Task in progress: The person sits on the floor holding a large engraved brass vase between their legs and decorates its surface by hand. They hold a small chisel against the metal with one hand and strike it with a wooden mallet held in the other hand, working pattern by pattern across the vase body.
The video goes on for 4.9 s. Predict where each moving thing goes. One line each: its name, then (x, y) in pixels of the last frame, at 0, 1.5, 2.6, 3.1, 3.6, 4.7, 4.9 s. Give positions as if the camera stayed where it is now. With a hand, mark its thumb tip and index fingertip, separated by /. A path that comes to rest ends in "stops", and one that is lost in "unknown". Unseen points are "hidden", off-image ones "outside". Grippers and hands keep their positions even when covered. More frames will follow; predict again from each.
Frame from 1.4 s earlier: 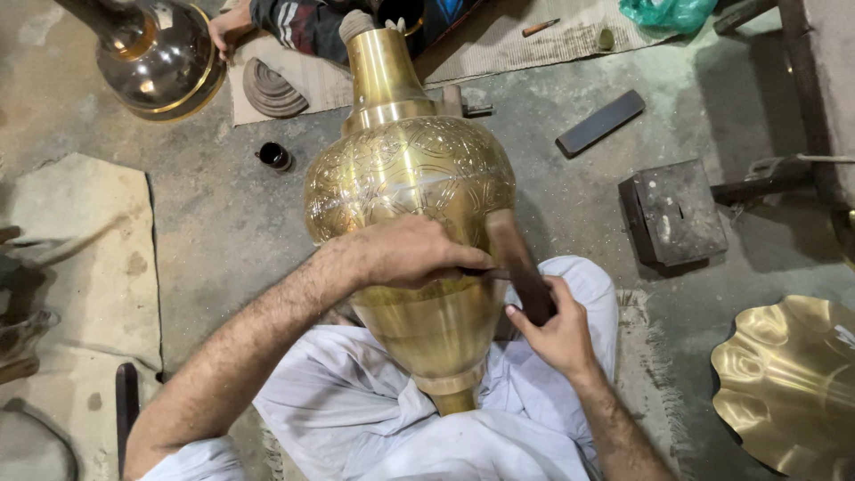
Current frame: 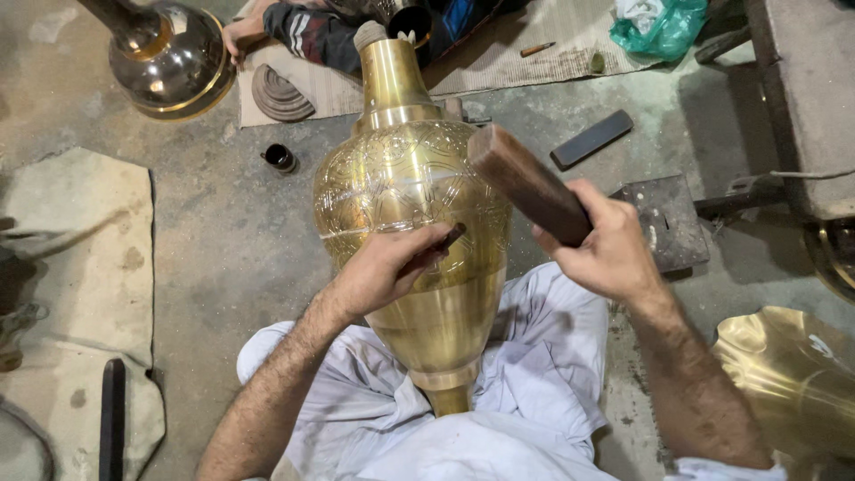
wooden mallet: (530, 184) (491, 181) (573, 297) (535, 293) (539, 291) (533, 231) (504, 226)
small metal chisel: (445, 240) (398, 245) (330, 283) (426, 319) (381, 332) (436, 209) (437, 219)
left hand: (436, 264)/(448, 232) (416, 240)/(399, 213) (353, 268)/(332, 256) (456, 321)/(450, 295) (403, 334)/(390, 307) (443, 231)/(434, 197) (438, 244)/(433, 208)
right hand: (541, 233)/(547, 197) (515, 199)/(497, 163) (521, 283)/(547, 260) (480, 316)/(496, 286) (486, 312)/(501, 291) (529, 282)/(550, 243) (534, 270)/(541, 231)

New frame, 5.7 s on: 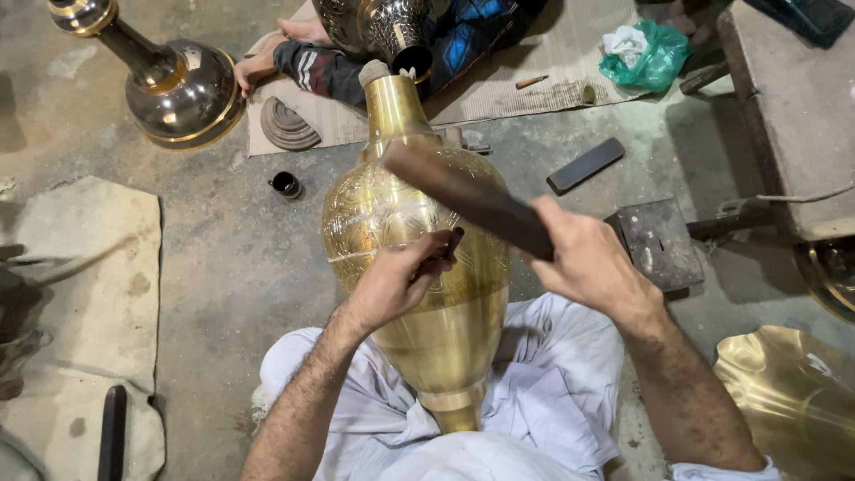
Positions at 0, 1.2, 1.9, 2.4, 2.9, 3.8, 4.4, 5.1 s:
wooden mallet: (473, 200) (522, 234) (529, 249) (537, 251) (519, 248) (572, 255) (514, 263) (557, 293)
small metal chisel: (450, 244) (473, 261) (459, 254) (471, 262) (468, 257) (480, 263) stops
left hand: (436, 266)/(450, 234) (454, 277)/(472, 252) (449, 273)/(466, 244) (453, 280)/(474, 254) (455, 273)/(478, 247) (457, 279)/(489, 256) (454, 278)/(477, 258) (455, 283)/(478, 257)
right hand: (534, 246)/(532, 209) (532, 281)/(542, 248) (534, 303)/(552, 277) (533, 299)/(555, 273) (540, 292)/(560, 263) (525, 305)/(547, 288) (525, 312)/(546, 289) (517, 317)/(535, 301)

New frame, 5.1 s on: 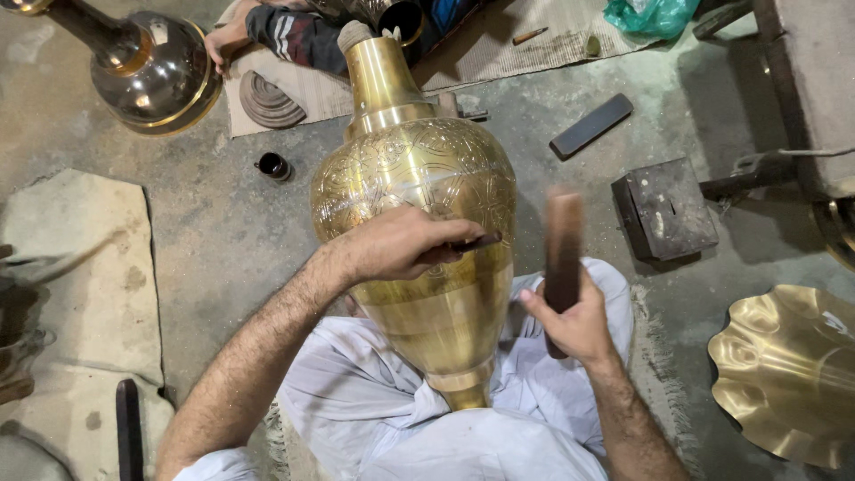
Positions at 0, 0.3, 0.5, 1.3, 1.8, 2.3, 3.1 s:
wooden mallet: (562, 265) (595, 243) (579, 239) (523, 230) (521, 205) (521, 231) (550, 217)
small metal chisel: (476, 243) (474, 246) (474, 241) (455, 239) (417, 221) (446, 241) (459, 242)
left hand: (456, 262)/(479, 234) (454, 264)/(480, 238) (454, 261)/(482, 234) (448, 254)/(462, 232) (424, 236)/(426, 202) (440, 258)/(457, 227) (445, 263)/(466, 235)
right hand: (522, 292)/(540, 273) (543, 280)/(562, 259) (541, 278)/(562, 256) (543, 255)/(560, 223) (538, 246)/(548, 215) (538, 268)/(550, 241) (552, 245)/(559, 211)

